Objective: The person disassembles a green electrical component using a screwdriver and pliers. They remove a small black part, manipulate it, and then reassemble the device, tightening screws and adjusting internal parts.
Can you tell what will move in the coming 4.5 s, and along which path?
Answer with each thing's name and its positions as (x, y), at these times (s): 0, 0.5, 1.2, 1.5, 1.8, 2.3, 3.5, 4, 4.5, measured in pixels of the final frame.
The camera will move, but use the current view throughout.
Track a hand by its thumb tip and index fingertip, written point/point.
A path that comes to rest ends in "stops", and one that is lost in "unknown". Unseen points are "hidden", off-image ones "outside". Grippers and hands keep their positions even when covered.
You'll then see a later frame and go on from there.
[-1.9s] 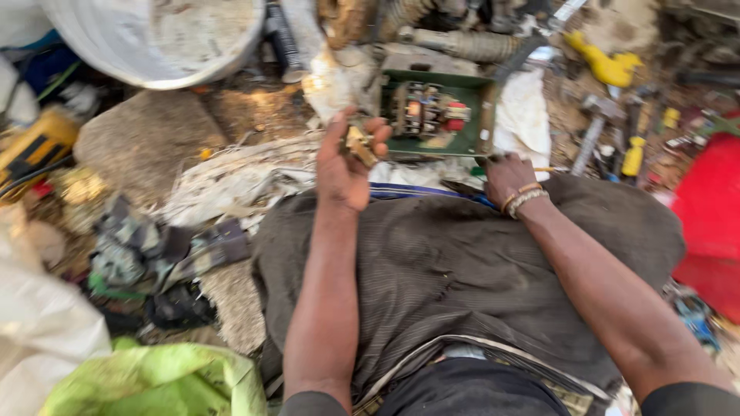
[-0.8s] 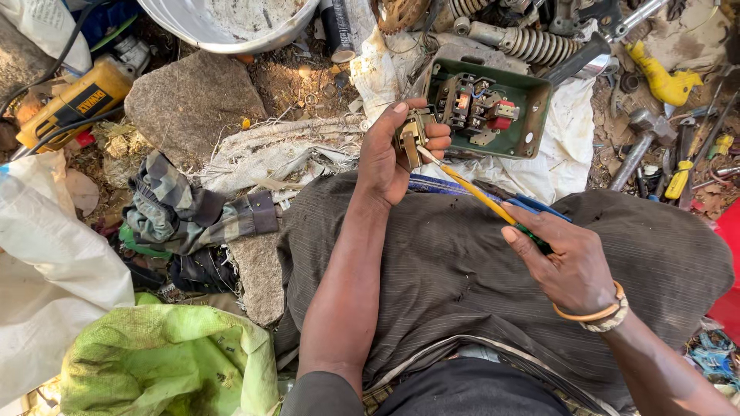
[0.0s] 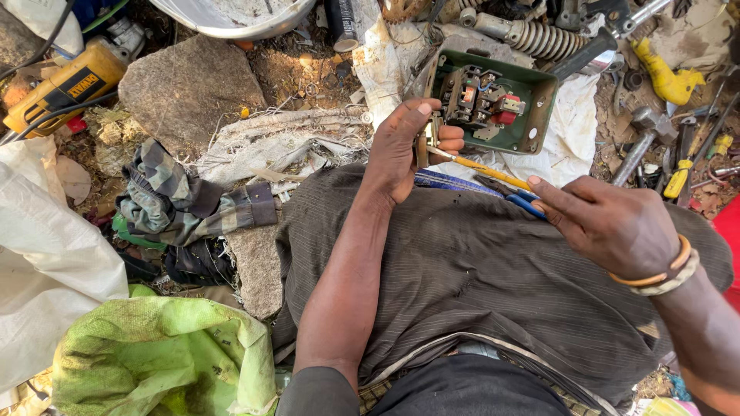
screwdriver with green handle and yellow shaft: (518, 183) (523, 182) (517, 192) (548, 190) (663, 132) (609, 141) stops
blue-handled pliers: (515, 194) (515, 194) (515, 194) (515, 194) (515, 194) (521, 186) (473, 212) (475, 185) (462, 187)
small black and beige electrical part: (428, 139) (441, 135) (449, 126) (410, 126) (425, 115) (434, 107) (424, 111) (433, 113) (431, 128)
left hand: (426, 105)/(440, 103) (434, 112)/(458, 113) (461, 166)/(458, 99) (414, 106)/(425, 94) (408, 98)/(420, 84) (430, 104)/(434, 71) (431, 116)/(442, 101) (443, 123)/(453, 110) (430, 114)/(438, 112)
right hand: (544, 217)/(532, 189) (540, 204)/(535, 181) (552, 206)/(532, 197) (564, 205)/(562, 185) (643, 155)/(660, 146) (537, 198)/(532, 185) (469, 224)/(450, 213) (463, 205)/(460, 182) (440, 207)/(445, 224)

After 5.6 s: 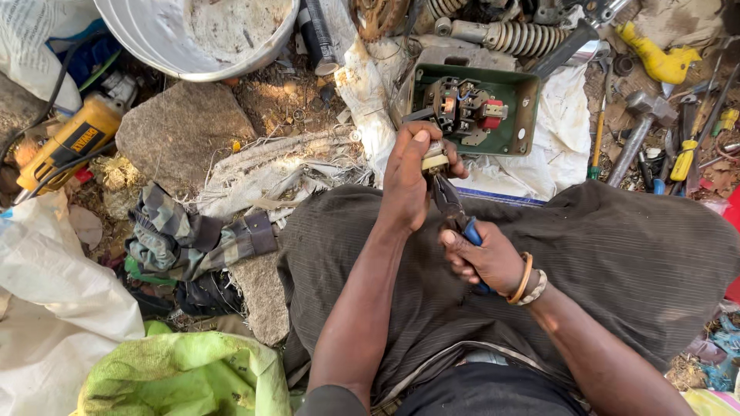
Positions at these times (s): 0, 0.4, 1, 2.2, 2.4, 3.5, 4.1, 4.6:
blue-handled pliers: (458, 217) (462, 205) (469, 224) (440, 233) (468, 243) (522, 186) (485, 186) (669, 155)
small black and beige electrical part: (429, 150) (416, 152) (408, 142) (419, 156) (401, 160) (369, 138) outside (232, 365)
left hand: (421, 137)/(434, 140) (408, 139)/(421, 138) (395, 131)/(412, 125) (405, 135)/(417, 142) (380, 136)/(397, 137) (379, 132)/(391, 118) (212, 374)/(190, 366) (455, 341)/(466, 325)
right hand: (446, 237)/(443, 244) (465, 215)/(468, 205) (466, 233)/(445, 224) (466, 264)/(454, 282) (473, 260)/(458, 278) (521, 185)/(514, 158) (490, 187)/(487, 172) (617, 179)/(602, 175)

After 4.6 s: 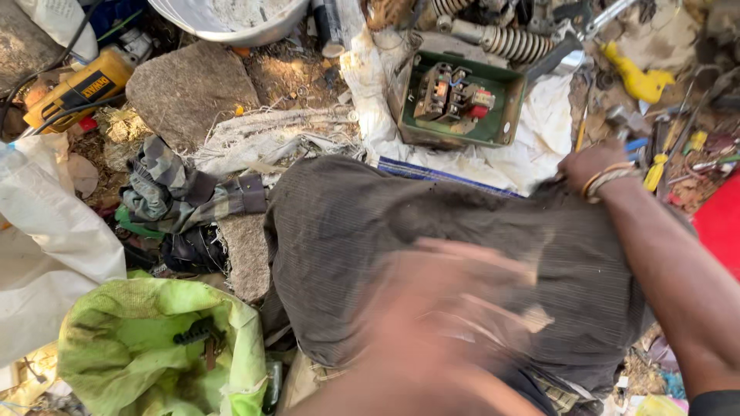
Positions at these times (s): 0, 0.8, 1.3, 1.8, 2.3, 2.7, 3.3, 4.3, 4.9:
green metal switch box: (460, 101) (460, 101) (460, 101) (460, 101) (460, 101) (460, 101) (460, 101) (432, 108) (443, 109)
screwdriver with green handle and yellow shaft: (582, 129) (582, 129) (603, 145) (551, 64) (462, 41) (464, 44) (463, 44) (432, 28) (424, 32)
blue-handled pliers: (619, 150) (544, 95) stops
left hand: (412, 304)/(423, 289) (538, 298)/(525, 293) (405, 152)/(399, 141) (450, 100)/(454, 88) (455, 110)/(457, 100) (457, 110)/(458, 100) (460, 109)/(465, 97) (451, 98)/(449, 86) (387, 98)/(388, 64)
right hand: (578, 176)/(566, 173) (553, 168)/(568, 161) (611, 170)/(616, 165) (592, 110)/(608, 99) (472, 94)/(488, 76) (470, 101)/(486, 82) (463, 97)/(493, 90) (490, 56)/(484, 91) (486, 55)/(464, 81)

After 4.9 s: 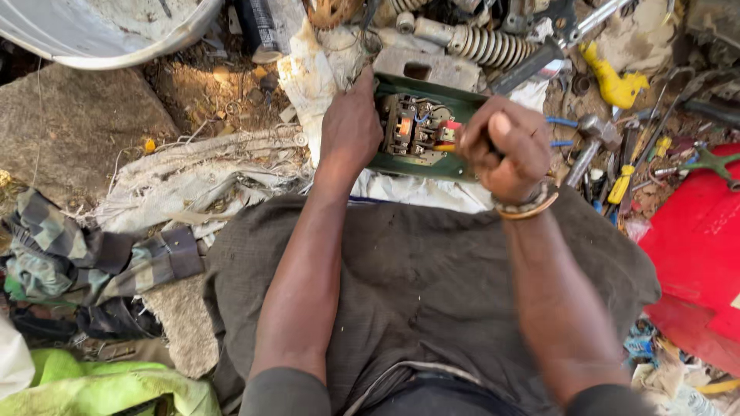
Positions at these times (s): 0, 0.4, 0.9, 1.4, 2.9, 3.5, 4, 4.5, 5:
green metal switch box: (425, 127) (432, 153) (428, 155) (424, 151) (418, 149) stops
screwdriver with green handle and yellow shaft: (465, 147) (481, 177) (489, 182) (483, 174) (471, 169) (467, 167) stops
left hand: (362, 116)/(364, 72) (427, 152)/(437, 136) (448, 177)/(454, 163) (444, 175)/(452, 163) (447, 181)/(451, 164) stops
right hand: (512, 123)/(474, 141) (476, 184)/(497, 158) (480, 181)/(504, 170) (471, 176)/(497, 163) (476, 179)/(507, 168) (473, 177)/(499, 165) (470, 183)/(487, 164) (471, 181)/(489, 161) (470, 180)/(495, 164)

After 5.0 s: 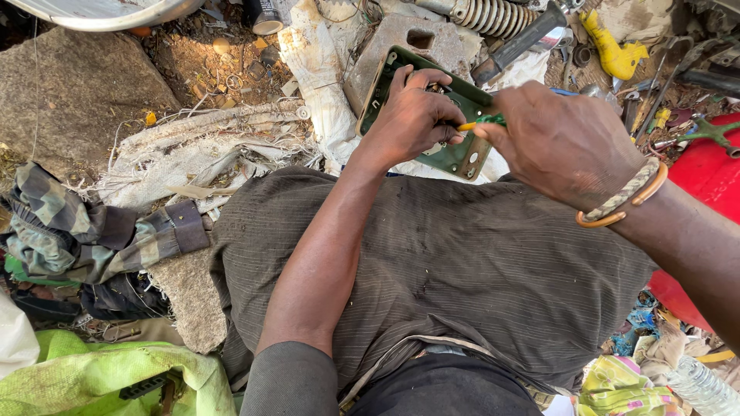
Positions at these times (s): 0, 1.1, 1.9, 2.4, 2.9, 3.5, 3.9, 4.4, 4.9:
screwdriver with green handle and yellow shaft: (481, 122) (488, 126) (486, 126) (476, 129) (479, 136) (480, 127) (487, 110) (496, 122) (511, 140)
left hand: (460, 141)/(460, 123) (384, 97)/(372, 97) (380, 92)/(370, 99) (374, 88)/(372, 96) (379, 88)/(374, 96) (379, 85)/(374, 89) (373, 91)/(369, 87) (375, 91)/(370, 87) (380, 87)/(385, 74)
right hand: (486, 136)/(512, 120) (491, 130)/(512, 120) (494, 134)/(511, 122) (492, 142)/(494, 120) (497, 138)/(494, 127) (497, 142)/(485, 111) (460, 118)/(475, 104) (473, 118)/(487, 95) (493, 135)/(504, 145)

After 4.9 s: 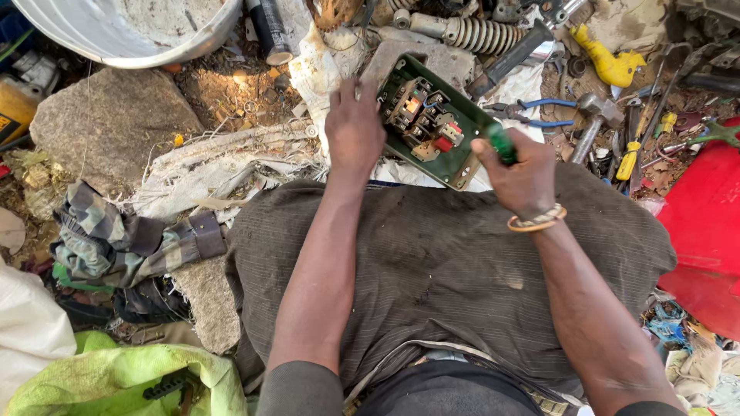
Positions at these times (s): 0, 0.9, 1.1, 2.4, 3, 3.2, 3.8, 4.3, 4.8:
green metal switch box: (432, 122) (440, 117) (436, 122) (437, 108) (439, 102) (436, 101) (434, 102) (430, 106) (430, 111)
screwdriver with green handle and yellow shaft: (499, 143) (539, 130) (535, 136) (497, 123) (538, 105) (520, 99) (542, 109) (551, 123) (463, 143)
left hand: (376, 107)/(379, 96) (435, 138)/(434, 127) (434, 137)/(432, 130) (412, 116)/(392, 126) (409, 125)/(423, 91) (437, 153)/(448, 120) (430, 136)/(445, 133) (404, 138)/(432, 112) (413, 141)/(427, 127)
right hand: (481, 140)/(495, 149) (509, 127)/(514, 137) (511, 130)/(517, 139) (487, 136)/(499, 133) (526, 99)/(561, 68) (510, 99)/(551, 66) (533, 102)/(572, 90) (542, 122)/(588, 110) (453, 149)/(485, 130)

